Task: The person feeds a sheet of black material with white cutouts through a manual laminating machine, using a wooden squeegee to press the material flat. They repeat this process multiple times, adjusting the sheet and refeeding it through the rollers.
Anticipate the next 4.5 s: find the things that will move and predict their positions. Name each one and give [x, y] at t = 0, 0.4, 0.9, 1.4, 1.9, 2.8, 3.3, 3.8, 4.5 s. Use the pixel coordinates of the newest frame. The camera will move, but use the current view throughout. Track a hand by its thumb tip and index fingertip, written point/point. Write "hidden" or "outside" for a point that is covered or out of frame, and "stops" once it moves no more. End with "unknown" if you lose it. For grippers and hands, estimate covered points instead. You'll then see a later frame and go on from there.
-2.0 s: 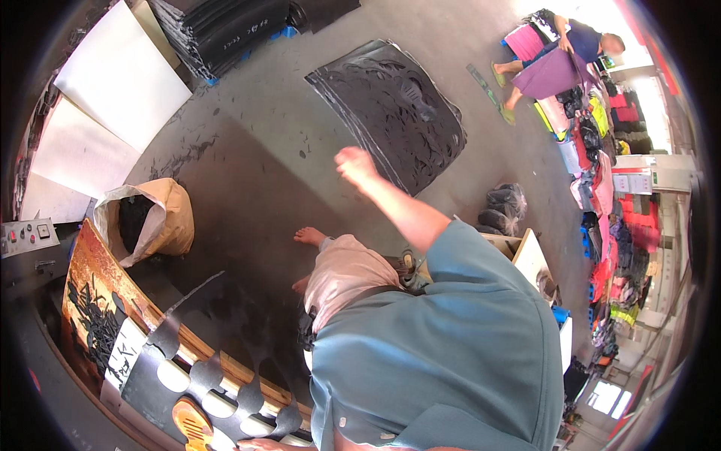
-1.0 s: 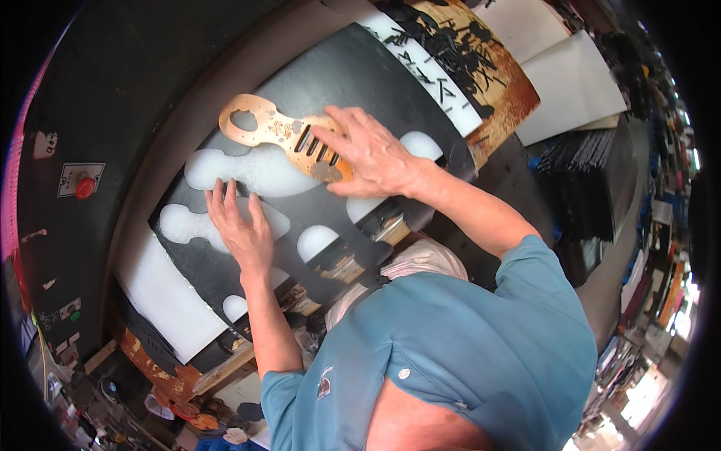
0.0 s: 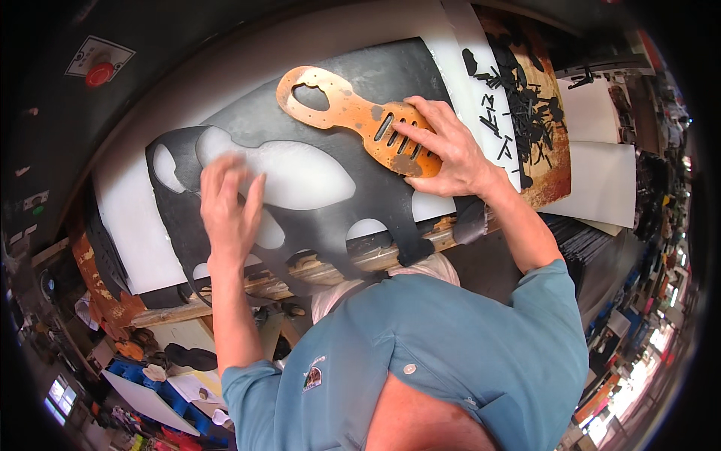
orange sole-shaped cutting die: [363, 117] [357, 117] [376, 124] [404, 158] [404, 158] [404, 158] [378, 255] [446, 278] [485, 237]
black rubber sheet with cutouts: [321, 212] [327, 213] [302, 197] [302, 197] [302, 197] [302, 197] [351, 259] [334, 290] [347, 305]
left hand: [261, 178]/[249, 165] [280, 151]/[266, 122] [315, 249]/[318, 247] [351, 236]/[347, 245] [367, 217]/[355, 220] [391, 256]/[384, 259] [353, 240]/[331, 217] [346, 266]/[321, 249] [326, 261]/[309, 246]
right hand: [416, 171]/[397, 127] [416, 164]/[391, 117] [423, 167]/[441, 112] [505, 119]/[510, 119] [457, 186]/[459, 186] [443, 156]/[457, 128] [418, 254]/[398, 214] [470, 291]/[447, 218] [413, 274]/[423, 241]

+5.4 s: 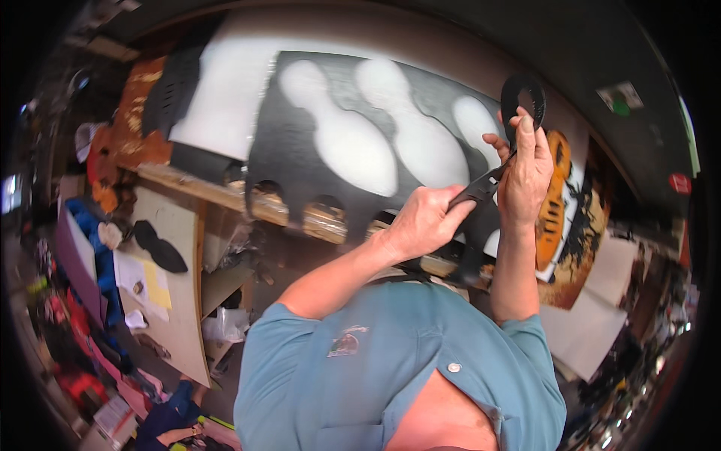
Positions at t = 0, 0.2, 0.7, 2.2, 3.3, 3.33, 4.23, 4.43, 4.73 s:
orange sole-shaped cutting die: [553, 197] [553, 197] [553, 197] [622, 253] [570, 224] stops
black rubber sheet with cutouts: [389, 186] [389, 186] [390, 153] [439, 183] [434, 188] [436, 188] [444, 326] [447, 377] [424, 441]
black slotted sole piece: [498, 169] [392, 111] [182, 81] hidden hidden hidden hidden hidden hidden
left hand: [470, 208]/[471, 183] [367, 146]/[363, 138] [187, 77]/[169, 76] [380, 129]/[389, 94] [257, 112]/[244, 96] [257, 112]/[245, 94] [459, 242]/[459, 226] [478, 310]/[498, 296] [469, 388]/[488, 391]
right hand: [527, 121]/[512, 109] [458, 125]/[467, 112] [452, 141]/[458, 132] [627, 299]/[622, 230] [499, 250]/[526, 240] [500, 249]/[527, 240] [438, 343]/[423, 339] [422, 376]/[418, 375] [410, 439]/[399, 437]

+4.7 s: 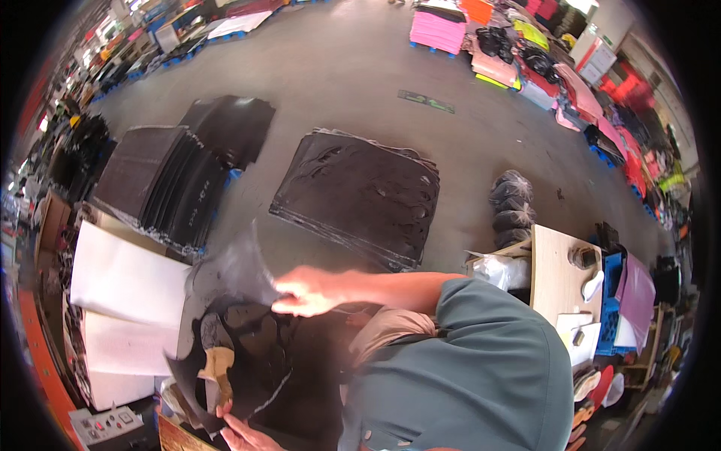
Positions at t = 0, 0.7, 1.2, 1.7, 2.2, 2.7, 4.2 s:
black rubber sheet with cutouts: [259, 344] [354, 151] [325, 134] [346, 188] stops
whole black rubber sheet: [137, 167] [137, 167] [137, 167] [137, 167] [137, 167] [137, 167] [126, 176]
left hand: [242, 415]/[217, 410] [279, 184]/[285, 201] [258, 179]/[260, 188] [281, 304]/[289, 313] [207, 245]/[211, 251] [135, 205]/[130, 207] [134, 197]/[122, 202]
right hand: [277, 311]/[294, 300] [440, 31]/[435, 33] [339, 65]/[345, 60] [360, 211]/[367, 217] [268, 169]/[271, 173] [166, 148]/[168, 148] [113, 162]/[117, 154]

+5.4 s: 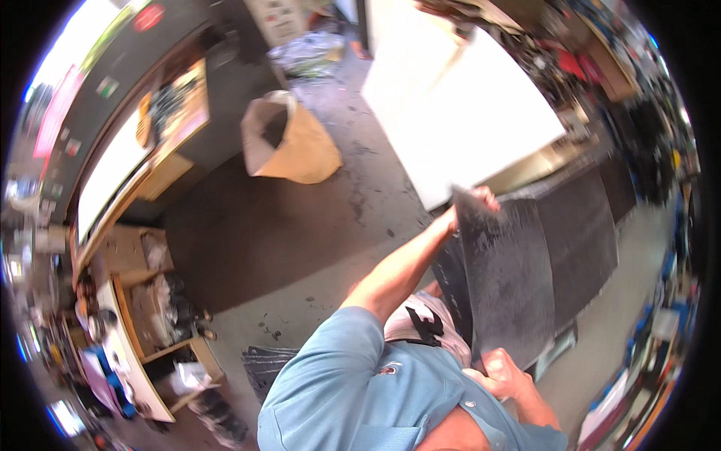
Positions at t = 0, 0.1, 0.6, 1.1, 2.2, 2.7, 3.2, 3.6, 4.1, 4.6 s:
whole black rubber sheet: [509, 276] [484, 282] [339, 249] [251, 247] [111, 281] [80, 250] [90, 207] [108, 210] [113, 194] [120, 189]
left hand: [491, 209]/[488, 213] [450, 228]/[444, 232] [349, 271]/[352, 265] [272, 256]/[271, 247] [103, 301]/[103, 302] [72, 278]/[77, 282] [87, 246]/[92, 242] [90, 231]/[97, 236] [91, 239]/[94, 238] [90, 165]/[89, 169]
right hand: [463, 376]/[486, 377] [444, 383]/[472, 381] [341, 319]/[365, 311] [237, 290]/[252, 277] [104, 238]/[105, 235] [85, 167]/[86, 161] [79, 87]/[78, 84] [127, 145]/[127, 134] [144, 177]/[157, 165] [131, 102]/[140, 92]

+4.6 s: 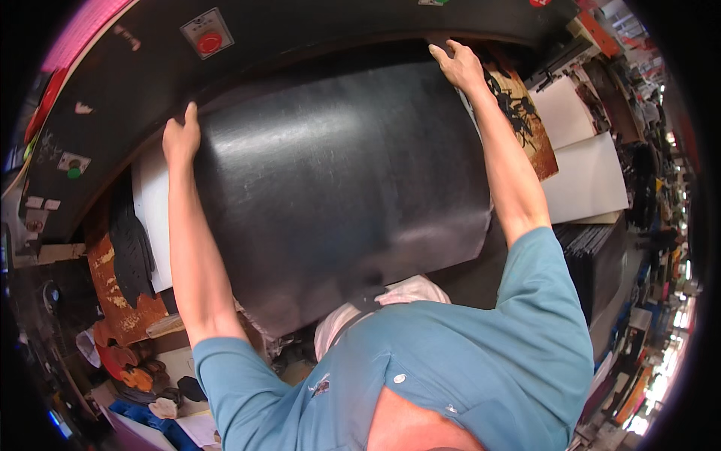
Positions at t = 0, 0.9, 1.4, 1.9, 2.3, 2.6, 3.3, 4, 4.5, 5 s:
orange sole-shaped cutting die: [492, 114] [492, 114] [492, 114] [479, 102] [517, 115] [545, 141] [546, 153] stops
whole black rubber sheet: [344, 186] [342, 160] [338, 150] [339, 149] [334, 146] [334, 146] [323, 148] [338, 147] [333, 147] [340, 153]
left hand: [191, 109]/[175, 119] [211, 127]/[195, 133] [241, 153]/[221, 140] [222, 158]/[200, 157] [210, 166]/[193, 166] [207, 169]/[190, 169] [201, 167]/[187, 167] [190, 168]/[172, 174] [175, 175]/[167, 186] [179, 167]/[169, 176]
right hand: [432, 47]/[447, 43] [443, 76]/[458, 70] [439, 116]/[449, 105] [473, 142]/[487, 107] [509, 151]/[520, 124] [531, 160]/[545, 146] [478, 79]/[481, 74] [448, 140]/[460, 127] [443, 153]/[459, 136] [443, 111]/[457, 127]

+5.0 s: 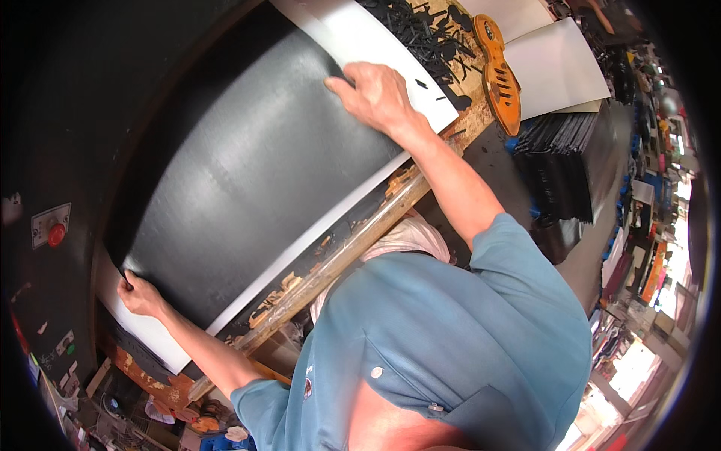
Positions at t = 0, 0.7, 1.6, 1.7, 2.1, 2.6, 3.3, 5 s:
orange sole-shaped cutting die: [499, 74] [499, 74] [513, 78] [495, 84] [197, 234] [168, 257] [159, 272] [193, 308]
whole black rubber sheet: [248, 169] [250, 163] [251, 174] [247, 176] [233, 177] [247, 174] stops
left hand: [126, 270]/[125, 279] [140, 271]/[130, 278] [178, 288]/[160, 283] [178, 290]/[160, 283] [169, 301]/[155, 290] [166, 319]/[152, 295] [175, 334]/[160, 313] [245, 307]/[248, 320]
right hand: [330, 82]/[358, 91] [338, 75]/[349, 52] [520, 80]/[510, 61] [509, 99]/[498, 67] [229, 273]/[196, 223] [214, 296]/[172, 272] [195, 311]/[161, 285] [348, 182]/[352, 180]

